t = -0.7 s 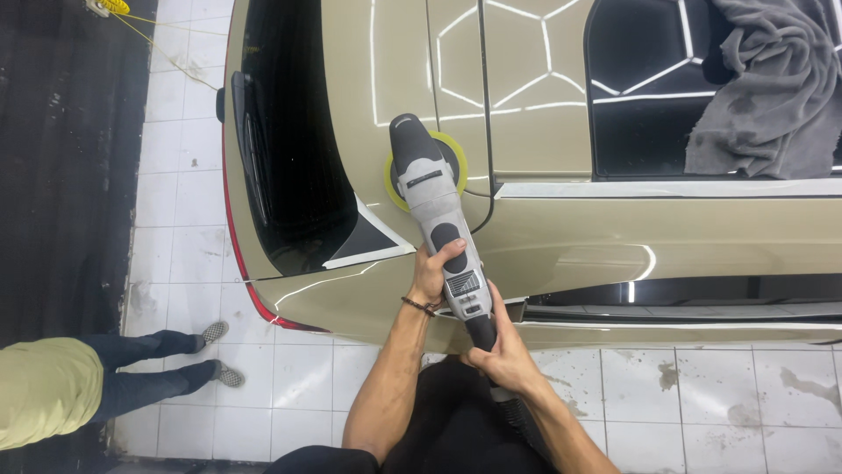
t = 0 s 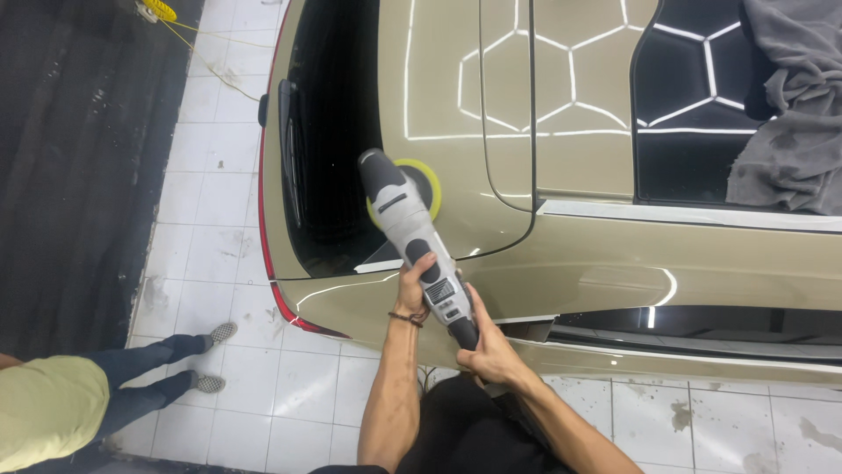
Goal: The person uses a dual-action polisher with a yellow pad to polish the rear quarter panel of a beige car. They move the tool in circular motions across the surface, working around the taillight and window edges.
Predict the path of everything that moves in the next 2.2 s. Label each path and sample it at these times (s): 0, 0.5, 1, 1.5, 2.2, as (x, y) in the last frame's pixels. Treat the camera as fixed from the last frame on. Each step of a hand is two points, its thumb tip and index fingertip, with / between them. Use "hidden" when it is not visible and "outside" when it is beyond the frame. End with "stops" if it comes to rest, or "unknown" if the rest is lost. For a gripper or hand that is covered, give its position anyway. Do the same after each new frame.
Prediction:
grey polisher with yellow pad: (413, 240) (338, 296) (399, 406) outside outside
left hand: (445, 263)/(444, 261) (357, 326)/(377, 305) outside/(464, 413) outside outside
right hand: (464, 363)/(469, 292) (434, 403)/(412, 320) outside/(492, 421) outside outside

